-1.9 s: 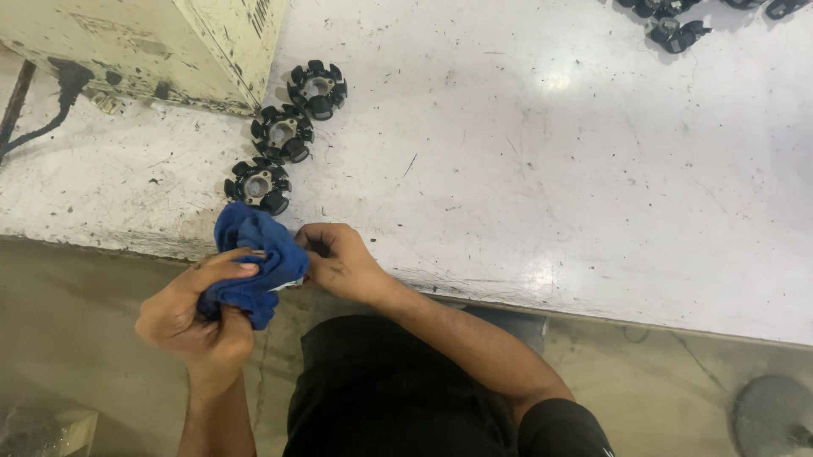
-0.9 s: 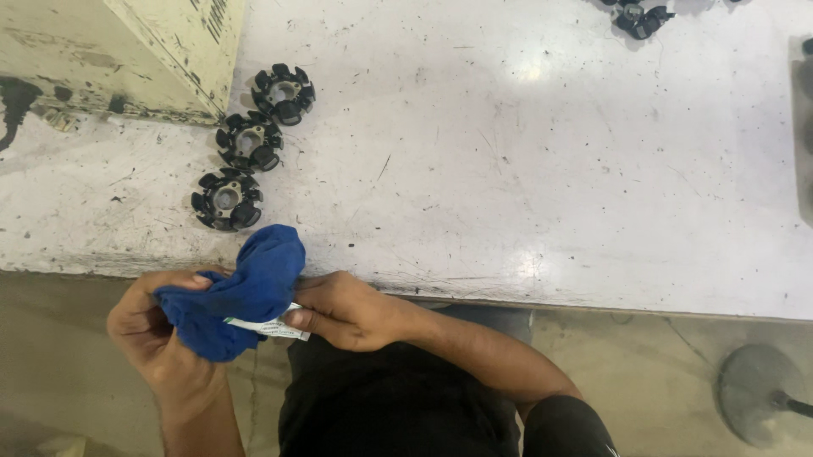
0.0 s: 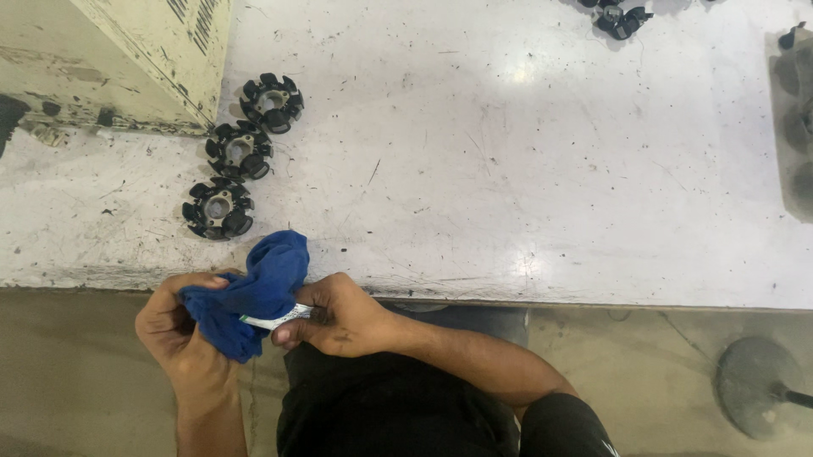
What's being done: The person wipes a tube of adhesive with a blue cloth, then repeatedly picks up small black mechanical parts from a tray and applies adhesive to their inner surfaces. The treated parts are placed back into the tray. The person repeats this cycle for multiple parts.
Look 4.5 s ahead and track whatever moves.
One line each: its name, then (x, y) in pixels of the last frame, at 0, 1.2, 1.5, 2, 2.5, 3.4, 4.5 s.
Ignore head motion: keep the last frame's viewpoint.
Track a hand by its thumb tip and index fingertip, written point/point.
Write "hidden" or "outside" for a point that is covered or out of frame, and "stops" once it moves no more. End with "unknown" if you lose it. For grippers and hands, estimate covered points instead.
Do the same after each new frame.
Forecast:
blue cloth: (252, 294) (264, 292) (268, 293) (262, 298) (264, 293) (284, 295) (273, 299)
white and blue adhesive tube: (276, 317) (293, 328) (297, 328) (302, 333) (296, 331) (303, 338) (302, 346)
left hand: (218, 291)/(219, 289) (233, 301)/(237, 296) (246, 297)/(249, 297) (236, 305)/(240, 294) (228, 309)/(248, 283) (266, 299)/(273, 290) (240, 309)/(264, 291)
right hand: (278, 336)/(278, 332) (306, 318)/(310, 327) (329, 331)/(314, 335) (323, 353)/(314, 345) (324, 343)/(306, 339) (322, 341)/(312, 358) (327, 362)/(331, 358)

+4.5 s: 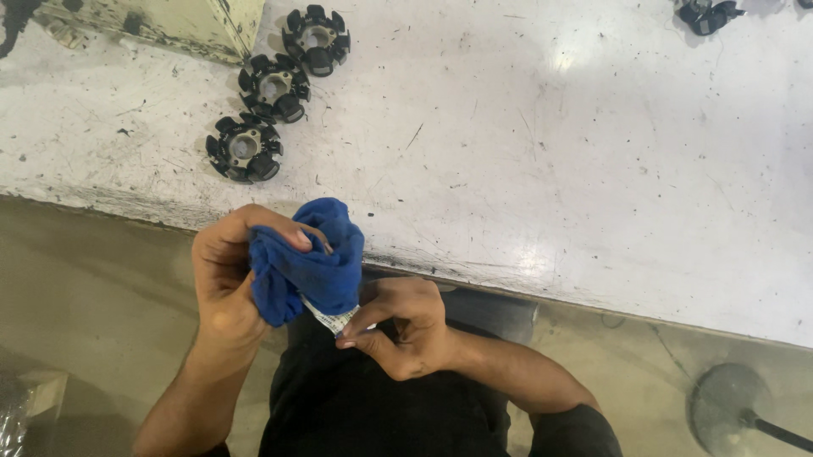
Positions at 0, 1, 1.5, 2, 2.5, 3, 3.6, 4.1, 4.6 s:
blue cloth: (307, 263) (317, 271) (326, 265) (304, 252) (313, 262) (335, 282) (334, 283) (333, 292) (317, 277)
white and blue adhesive tube: (328, 317) (360, 293) (333, 305) (336, 298) (348, 307) (359, 319) (373, 333) (366, 345) (373, 318)
left hand: (273, 268)/(297, 252) (282, 269)/(294, 265) (286, 272)/(305, 247) (274, 236)/(286, 225) (293, 237)/(297, 228) (301, 304)/(320, 278) (315, 271)/(318, 250) (290, 295)/(301, 288) (290, 302)/(282, 286)
right hand: (348, 336)/(354, 334) (354, 312)/(336, 313) (360, 309)/(336, 315) (360, 319)/(354, 282) (359, 326)/(356, 319) (367, 323)/(392, 305) (387, 329)/(372, 359) (387, 354)/(374, 360) (398, 340)/(371, 293)

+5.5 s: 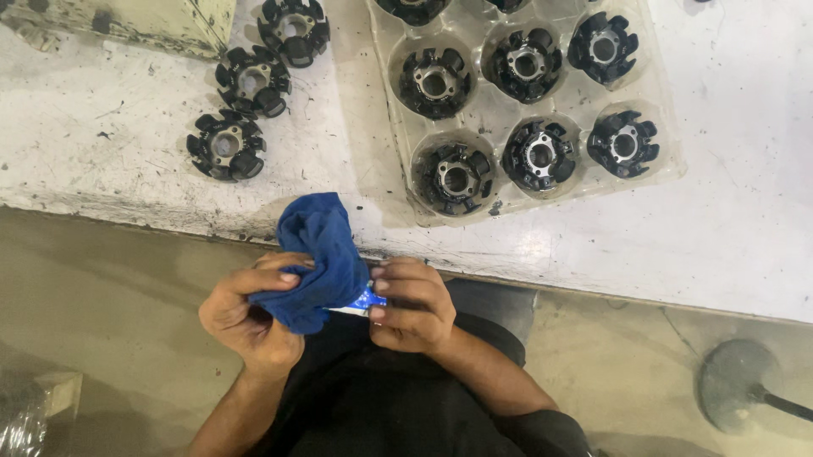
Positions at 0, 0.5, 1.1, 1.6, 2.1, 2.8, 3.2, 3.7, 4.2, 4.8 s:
blue cloth: (318, 260) (316, 258) (296, 258) (300, 256) (208, 206) (189, 166) stops
white and blue adhesive tube: (356, 302) (369, 292) (331, 291) (340, 280) (406, 260) (569, 277) (558, 281) (503, 294) (481, 308) (476, 300)
black round stator part: (455, 179) (455, 179) (455, 179) (455, 179) (455, 179) (465, 182) (465, 208) (387, 214) (394, 250) (407, 250)
left hand: (297, 285)/(288, 276) (295, 276)/(280, 274) (262, 279)/(245, 274) (267, 270)/(248, 262) (158, 212)/(97, 188) (472, 211)/(453, 187) (481, 246)/(461, 209) (351, 246)/(391, 153) (390, 274)/(413, 239) (410, 269)/(431, 235)
right hand: (368, 299)/(377, 301) (372, 289)/(368, 283) (356, 296)/(349, 286) (361, 285)/(359, 275) (424, 275)/(417, 249) (584, 307)/(585, 271) (573, 315)/(577, 277) (514, 319)/(535, 295) (483, 330)/(507, 316) (479, 307)/(501, 309)

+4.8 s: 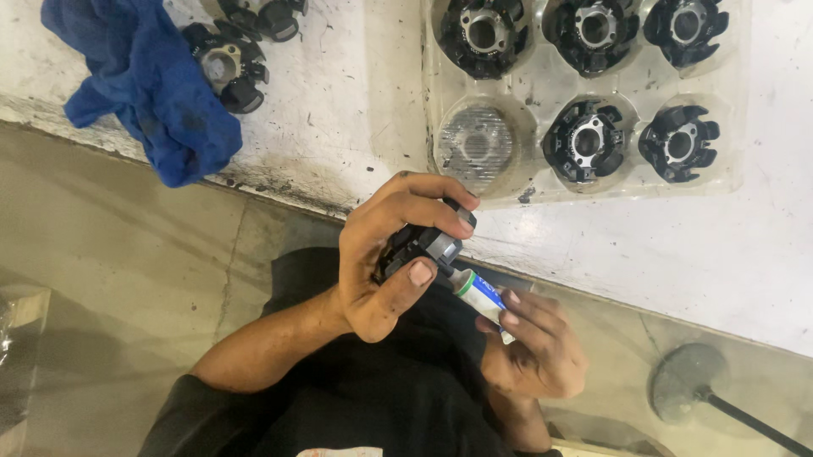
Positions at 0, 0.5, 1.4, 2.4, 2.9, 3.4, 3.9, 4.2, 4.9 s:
white and blue adhesive tube: (483, 297) (482, 301) (489, 301) (496, 300) (494, 302) (510, 304) (567, 265) (569, 263) (471, 256)
black round stator part: (426, 244) (422, 235) (412, 229) (418, 227) (419, 231) (411, 219) (516, 153) (488, 157) (485, 153)
left hand: (426, 267)/(455, 227) (411, 248)/(442, 215) (359, 208)/(408, 190) (367, 199)/(419, 180) (373, 201)/(423, 185) (355, 190)/(419, 172) (521, 137)/(531, 129) (467, 143)/(520, 105) (457, 272)/(454, 236)
right hand: (484, 304)/(509, 312) (501, 316)/(515, 320) (496, 313)/(520, 328) (497, 311)/(526, 331) (504, 314)/(527, 333) (519, 321)/(552, 329) (584, 287)/(592, 261) (589, 285)/(594, 255) (496, 267)/(502, 247)

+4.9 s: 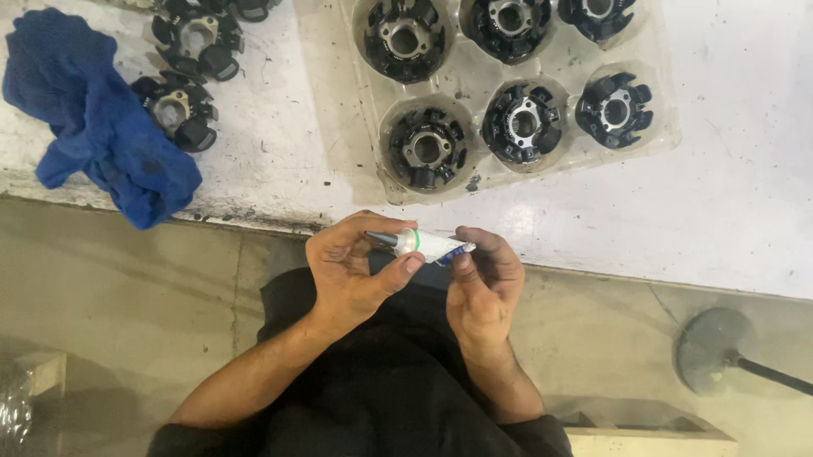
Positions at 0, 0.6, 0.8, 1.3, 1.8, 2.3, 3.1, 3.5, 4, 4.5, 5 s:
white and blue adhesive tube: (429, 245) (496, 235) (517, 225) (520, 232) (471, 302) (470, 323) (473, 319) (473, 316) (488, 315) (481, 308) (508, 287)
black round stator part: (404, 41) (404, 41) (406, 39) (393, 118) (347, 222) (360, 252) (361, 234) (356, 231) (384, 238) (385, 233) (358, 150)
left hand: (415, 260)/(405, 227) (392, 179)/(380, 119) (424, 70)/(396, 49) (374, 141)/(385, 105) (326, 225)/(372, 183) (369, 285)/(390, 225) (367, 253)/(392, 212) (322, 227)/(364, 195) (337, 216)/(394, 187) (335, 209)/(392, 188) (303, 112)/(366, 103)
right hand: (459, 252)/(462, 233) (518, 246)/(519, 229) (539, 245)/(544, 227) (542, 252)/(551, 235) (494, 327)/(518, 322) (487, 341)/(509, 349) (486, 333)/(510, 347) (488, 331)/(514, 345) (498, 359)/(531, 352) (495, 326)/(518, 340) (529, 309)/(552, 314)

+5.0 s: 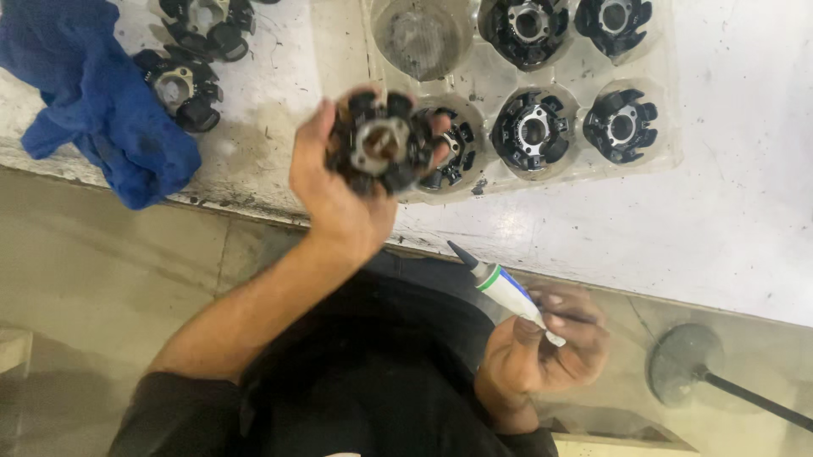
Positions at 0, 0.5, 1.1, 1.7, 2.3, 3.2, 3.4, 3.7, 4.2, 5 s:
white and blue adhesive tube: (509, 292) (508, 279) (525, 266) (489, 264) (471, 312) (471, 310) (474, 313) (471, 311) (479, 314) (481, 311)
black round stator part: (379, 143) (425, 38) (415, 26) stops
black round stator part: (527, 24) (527, 24) (543, 31) (359, 179) (398, 232) (406, 221) (397, 231) (391, 230) (400, 242) (406, 236)
left hand: (321, 100)/(384, 97) outside (572, 64)/(535, 37) (314, 192)/(364, 120) (387, 255)/(424, 214) (391, 235)/(423, 205) (364, 228)/(406, 200) (343, 219)/(392, 178) (353, 223)/(406, 192) (358, 206)/(416, 193)
right hand: (529, 314)/(551, 321) (530, 297)/(557, 300) (553, 276)/(570, 262) (506, 277)/(528, 263) (492, 329)/(508, 349) (490, 325)/(507, 345) (494, 327)/(512, 347) (498, 327)/(514, 345) (496, 331)/(516, 358) (506, 329)/(524, 353)

